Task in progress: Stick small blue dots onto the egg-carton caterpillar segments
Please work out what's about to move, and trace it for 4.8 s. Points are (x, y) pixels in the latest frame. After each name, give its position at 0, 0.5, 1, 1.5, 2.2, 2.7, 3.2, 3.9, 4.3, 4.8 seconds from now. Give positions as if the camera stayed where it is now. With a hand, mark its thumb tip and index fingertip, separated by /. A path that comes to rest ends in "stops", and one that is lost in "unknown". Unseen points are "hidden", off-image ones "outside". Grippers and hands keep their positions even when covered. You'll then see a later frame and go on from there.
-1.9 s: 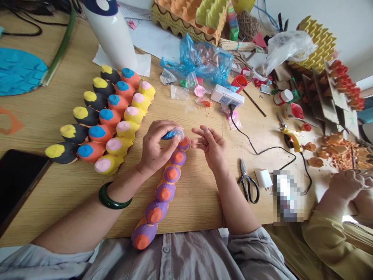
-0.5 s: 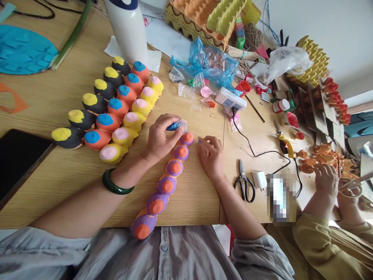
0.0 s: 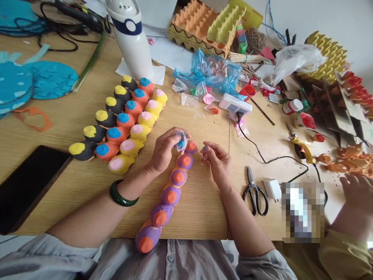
small clear bag of blue clay: (181, 142) (183, 150) (188, 157) (188, 160) (193, 154) (189, 150) (190, 153) (190, 152) (189, 151) (191, 154)
small pinch of blue clay: (205, 149) (207, 150) (210, 152) (208, 163) (214, 160) (209, 150) (205, 156) (210, 151) stops
left hand: (181, 135)/(188, 139) (192, 138)/(194, 139) (201, 146)/(200, 150) (200, 147)/(199, 150) (204, 159)/(202, 155) (202, 154)/(198, 152) (205, 156)/(195, 156) (202, 155)/(196, 155) (201, 154)/(198, 150) (201, 160)/(203, 134)
right hand: (205, 147)/(202, 144) (207, 151)/(203, 146) (210, 156)/(207, 150) (196, 166)/(193, 164) (203, 158)/(204, 160) (209, 153)/(206, 144) (207, 155)/(206, 155) (214, 150)/(210, 148) (211, 153)/(213, 147) (211, 152)/(211, 150)

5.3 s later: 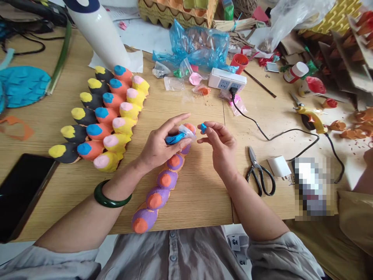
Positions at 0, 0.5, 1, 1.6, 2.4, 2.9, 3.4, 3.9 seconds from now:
small clear bag of blue clay: (179, 136) (177, 135) (170, 126) (171, 122) (187, 130) (182, 128) (175, 128) (171, 123)
small pinch of blue clay: (203, 128) (207, 124) (208, 127) (202, 137) (204, 138) (205, 139) hidden hidden
left hand: (190, 141)/(189, 115) (190, 138)/(189, 116) (184, 125)/(181, 115) (170, 115)/(178, 109) (188, 133)/(188, 124) (188, 131)/(186, 134) (187, 129)/(185, 131) (184, 123)/(181, 126)
right hand: (204, 126)/(203, 125) (204, 127)/(205, 123) (209, 122)/(201, 128) (200, 130)/(199, 131) (195, 130)/(198, 141) (192, 133)/(197, 138) (187, 144)/(181, 138) (189, 136)/(189, 129)

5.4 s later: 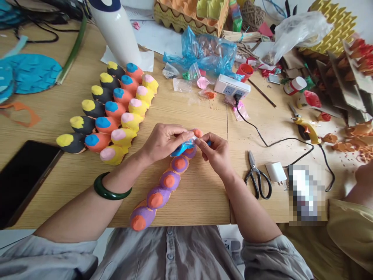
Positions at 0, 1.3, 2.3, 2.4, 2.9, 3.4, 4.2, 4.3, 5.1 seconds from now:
small clear bag of blue clay: (184, 147) (196, 83) (192, 85) stops
small pinch of blue clay: (209, 143) hidden hidden hidden (189, 125) (187, 136) hidden hidden (173, 128)
left hand: (195, 133)/(185, 146) (170, 111)/(180, 121) (172, 121)/(179, 129) (172, 121)/(179, 129) (171, 126)/(181, 123) (184, 137)/(191, 129) (174, 132)/(182, 121) (174, 130)/(181, 120) (166, 127)/(174, 116)
right hand: (193, 137)/(198, 146) (209, 88)/(210, 97) (205, 91)/(208, 91) (202, 88)/(206, 89) (191, 127)/(187, 127) (187, 128)/(188, 146) (211, 122)/(186, 120) (210, 122)/(185, 119) (216, 118)/(181, 119)

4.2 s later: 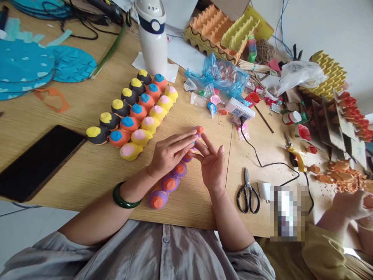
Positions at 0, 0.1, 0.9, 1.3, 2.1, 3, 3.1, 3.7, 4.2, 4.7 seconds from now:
small pinch of blue clay: hidden hidden (190, 141) (185, 138) (188, 139) hidden hidden (179, 130) (185, 136) (191, 142)
left hand: (190, 144)/(199, 136) (190, 142)/(198, 135) (186, 140)/(195, 132) (185, 140)/(194, 131) (185, 140)/(195, 131) (192, 148)/(205, 139) (188, 145)/(200, 135) (174, 133)/(185, 122) (189, 141)/(195, 134) (190, 146)/(199, 132)
right hand: (222, 142)/(201, 135) (221, 142)/(200, 134) (226, 139)/(197, 134) (230, 142)/(201, 132) (226, 140)/(193, 137) (225, 140)/(190, 138) (224, 140)/(190, 138) (221, 139)/(204, 140) (222, 139)/(213, 155) (211, 142)/(205, 156)

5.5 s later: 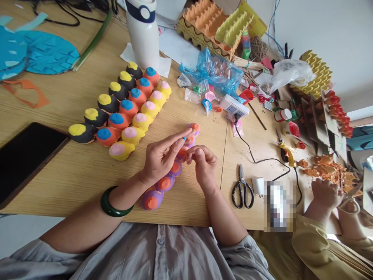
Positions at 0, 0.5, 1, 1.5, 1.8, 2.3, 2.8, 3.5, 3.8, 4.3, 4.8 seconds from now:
purple and orange egg-carton caterpillar strip: (178, 163) (178, 163) (178, 163) (178, 163) (178, 163) (178, 163) (178, 163) (185, 159) stops
small pinch of blue clay: (185, 138) (195, 154) (187, 141) (208, 145) (202, 145) (190, 148) (208, 143) (209, 139) stops
left hand: (184, 142)/(193, 130) (192, 153)/(203, 142) (188, 140)/(197, 131) (177, 131)/(186, 124) (183, 136)/(188, 131) (190, 145)/(196, 144) (176, 134)/(180, 126) (177, 138)/(181, 131) stops
right hand: (197, 147)/(188, 155) (199, 153)/(189, 165) (202, 145)/(195, 150) (213, 141)/(202, 153) (204, 137)/(198, 149) (197, 142)/(187, 159) (210, 136)/(205, 144) (205, 137)/(206, 136) (205, 137)/(206, 134) (207, 136)/(204, 137) (206, 135)/(207, 133)

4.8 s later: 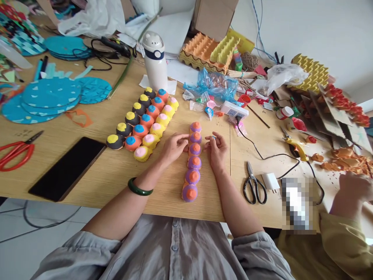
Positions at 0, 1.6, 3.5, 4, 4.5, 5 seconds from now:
small pinch of blue clay: (214, 138) (212, 145) hidden hidden hidden (206, 142)
right hand: (210, 135)/(212, 135) (206, 147)/(208, 141) (205, 135)/(207, 139) unknown

